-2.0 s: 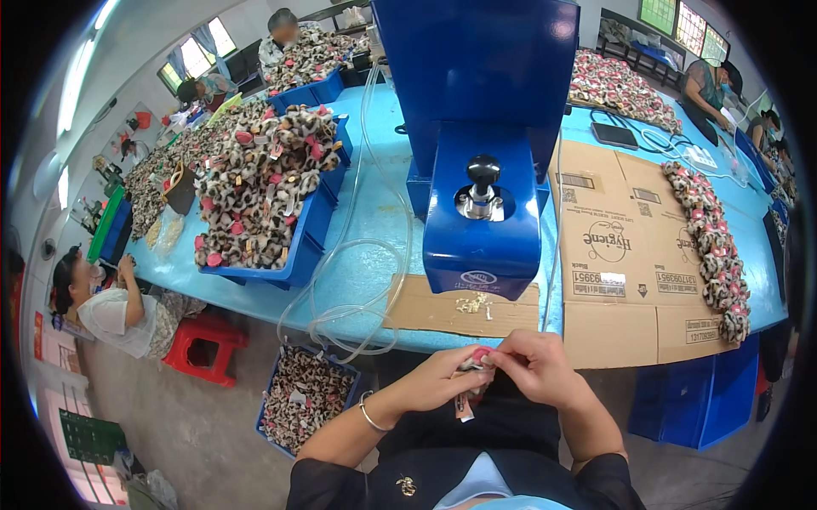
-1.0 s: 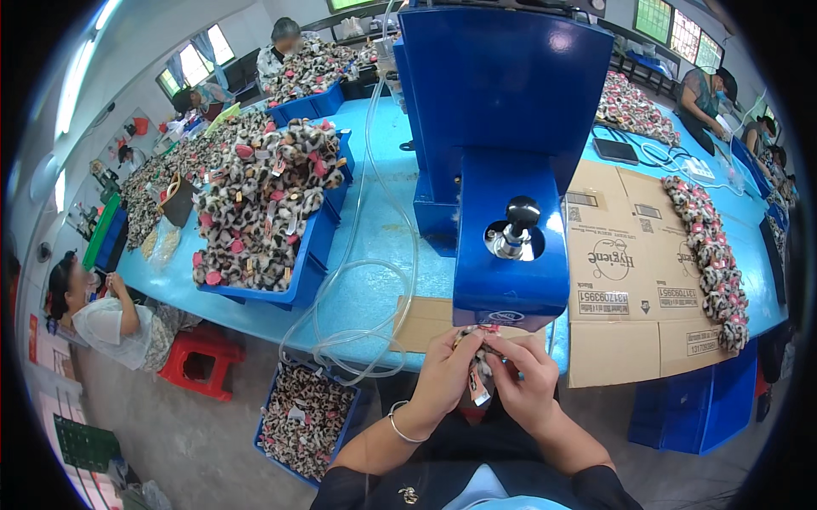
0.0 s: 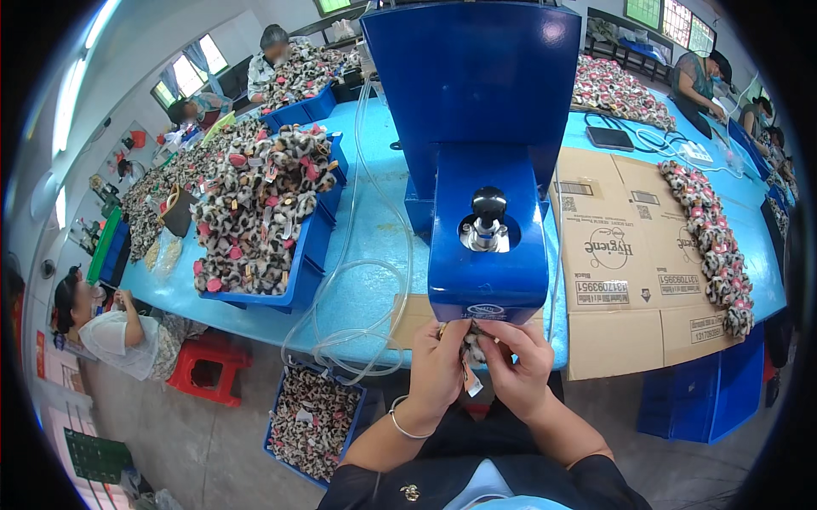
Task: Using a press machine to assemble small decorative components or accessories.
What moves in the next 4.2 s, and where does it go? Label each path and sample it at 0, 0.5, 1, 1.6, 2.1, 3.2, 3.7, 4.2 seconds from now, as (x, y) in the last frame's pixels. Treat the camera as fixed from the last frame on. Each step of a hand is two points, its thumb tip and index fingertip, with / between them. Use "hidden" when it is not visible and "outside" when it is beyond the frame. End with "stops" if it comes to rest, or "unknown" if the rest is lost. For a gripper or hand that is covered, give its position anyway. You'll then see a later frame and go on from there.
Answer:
leopard-print plush toy with pink piece: (472, 346) (479, 347) (482, 343) (471, 340) (472, 339) (728, 318) (728, 321) hidden
left hand: (462, 319)/(473, 315) (468, 316)/(479, 317) (477, 314)/(484, 308) (461, 305)/(468, 296) (470, 325)/(476, 314) (549, 367)/(554, 344) (418, 329)/(423, 318) (309, 207)/(300, 201)
right hand: (481, 338)/(483, 323) (488, 340)/(489, 325) (491, 338)/(496, 325) (481, 330)/(485, 321) (483, 337)/(490, 318) (720, 315)/(723, 313) (725, 322)/(727, 318) unknown

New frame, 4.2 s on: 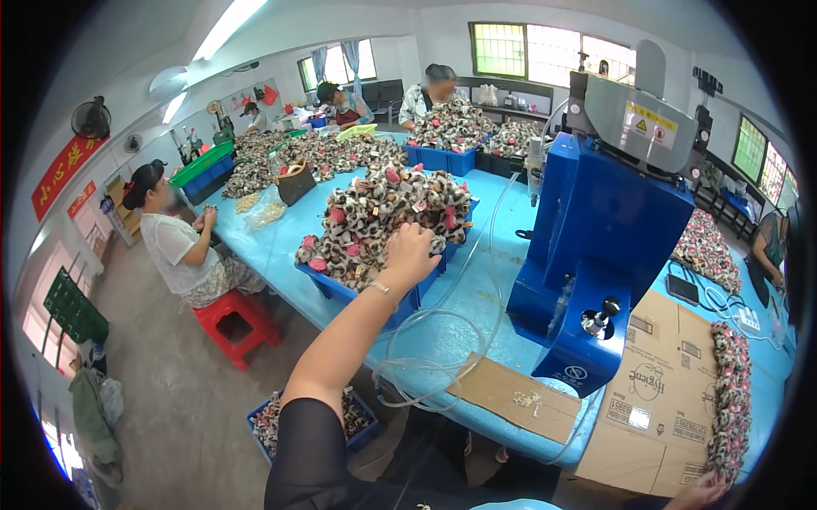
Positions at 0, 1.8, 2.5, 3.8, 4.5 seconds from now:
leopard-print plush toy with pink piece: (411, 226) (518, 458) (533, 406) (550, 392) (550, 393)
left hand: (435, 248)/(431, 239) (507, 462)/(510, 468) (520, 410)/(527, 410) (529, 388)/(533, 382) (537, 390)/(540, 386)

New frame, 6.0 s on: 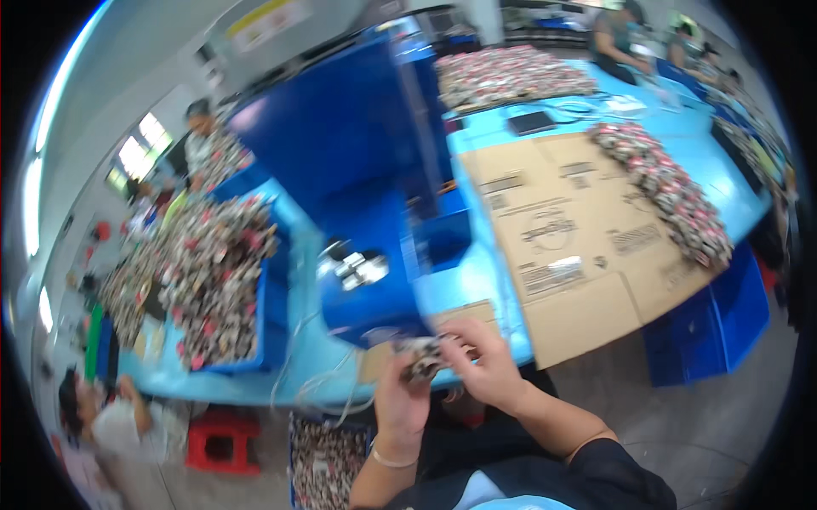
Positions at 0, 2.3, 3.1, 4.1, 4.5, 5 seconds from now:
leopard-print plush toy with pink piece: (428, 356) (711, 272) hidden hidden hidden hidden
leopard-print plush toy with pink piece: hidden (217, 287) (385, 400) (425, 369) (428, 362) (425, 363)
left hand: (401, 352)/(409, 340) (241, 291)/(229, 279) (393, 411)/(374, 381) (421, 360)/(430, 350) (411, 346)/(414, 344) (407, 346)/(409, 342)
right hand: (441, 353)/(441, 332) (712, 280)/(727, 280) (397, 393)/(400, 387) (436, 381)/(429, 358) (439, 362)/(432, 343) (434, 360)/(431, 339)

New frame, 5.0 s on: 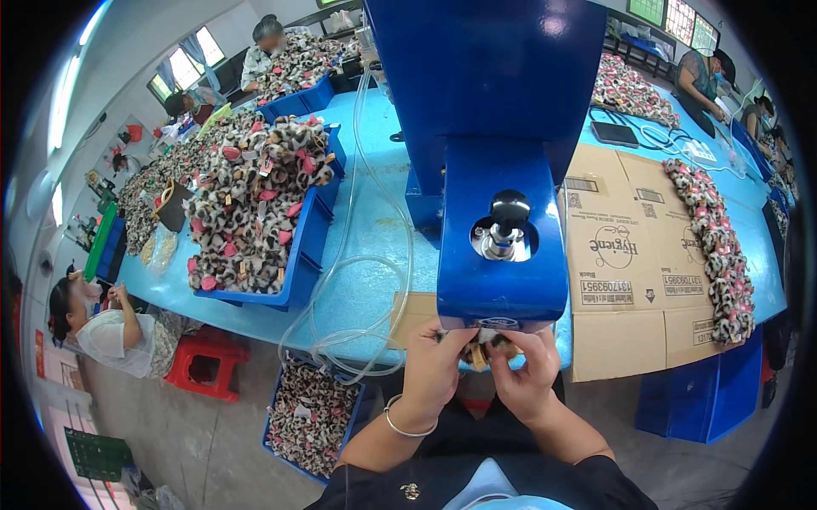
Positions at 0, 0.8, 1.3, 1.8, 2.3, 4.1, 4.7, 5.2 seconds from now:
leopard-print plush toy with pink piece: (485, 347) (490, 346) (492, 344) (485, 343) (506, 340) (660, 172) stops
leopard-print plush toy with pink piece: hidden hidden hidden hidden hidden hidden (253, 247) (392, 344)
left hand: (472, 323)/(476, 321) (479, 320)/(483, 314) (483, 307)/(487, 304) (466, 312)/(473, 305) (482, 337)/(486, 322) (289, 285)/(288, 277) (267, 253)/(259, 251) (360, 349)/(358, 350)
right hand: (492, 346)/(502, 325) (500, 349)/(511, 327) (500, 343)/(512, 323) (489, 339)/(500, 322) (509, 353)/(526, 326) (687, 193)/(691, 182) (629, 301)/(628, 303) (467, 365)/(465, 368)

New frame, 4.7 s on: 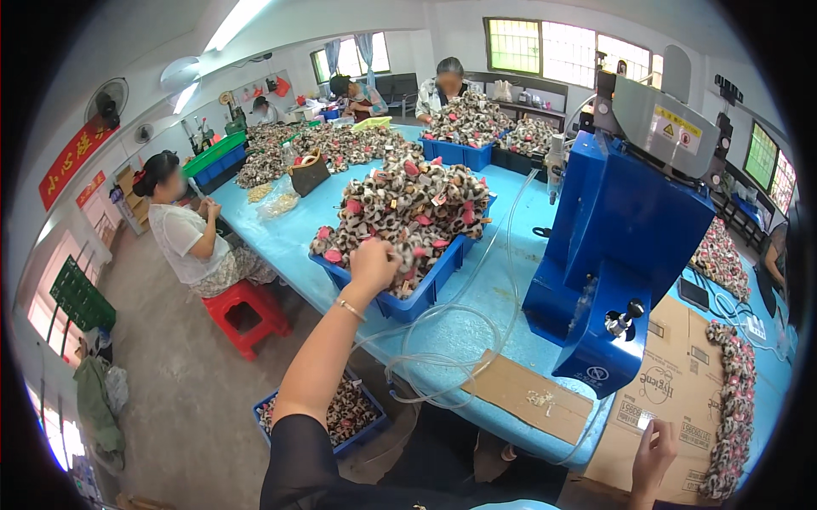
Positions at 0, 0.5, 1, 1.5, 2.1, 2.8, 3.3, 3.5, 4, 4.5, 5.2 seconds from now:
leopard-print plush toy with pink piece: (387, 255) (478, 380) (510, 442) (510, 468) (516, 440) (514, 435) (525, 436) (529, 417) (536, 411) (542, 408) (543, 405)
left hand: (396, 266)/(389, 260) (453, 372)/(450, 373) (501, 468)/(513, 428) (513, 472)/(518, 476) (511, 439)/(525, 439) (511, 434)/(528, 430) (523, 433)/(535, 428) (522, 420)/(535, 414) (537, 398)/(542, 402) (546, 383)/(549, 387) (545, 379)/(548, 383)
right hand: (651, 423)/(650, 425) (525, 418)/(522, 420) (514, 450)/(522, 451) (528, 454)/(542, 459) (533, 443)/(535, 428) (585, 410)/(591, 408) (563, 415)/(570, 411) (539, 427)/(552, 415) (535, 419)/(553, 395) (541, 413)/(557, 394) (543, 409)/(557, 392)

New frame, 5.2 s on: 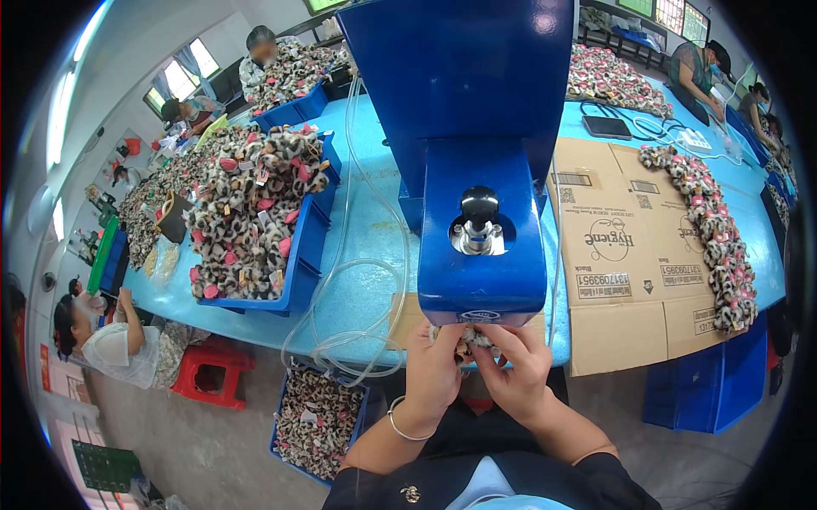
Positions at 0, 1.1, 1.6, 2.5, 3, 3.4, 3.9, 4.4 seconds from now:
leopard-print plush toy with pink piece: (474, 342) (481, 338) (469, 337) (555, 321) (674, 172) stops
left hand: (459, 312)/(466, 315) (474, 307)/(480, 305) (458, 302)/(466, 295) (539, 340)/(547, 319) (495, 362)/(504, 353) (411, 352)/(420, 342) (335, 315)/(336, 304) (290, 253)/(280, 239)
right hand: (478, 343)/(482, 322) (487, 342)/(496, 324) (477, 336)/(483, 322) (542, 346)/(551, 326) (668, 181)/(673, 176) (667, 180)/(669, 174) (673, 184)/(673, 176) (658, 236)/(655, 226)

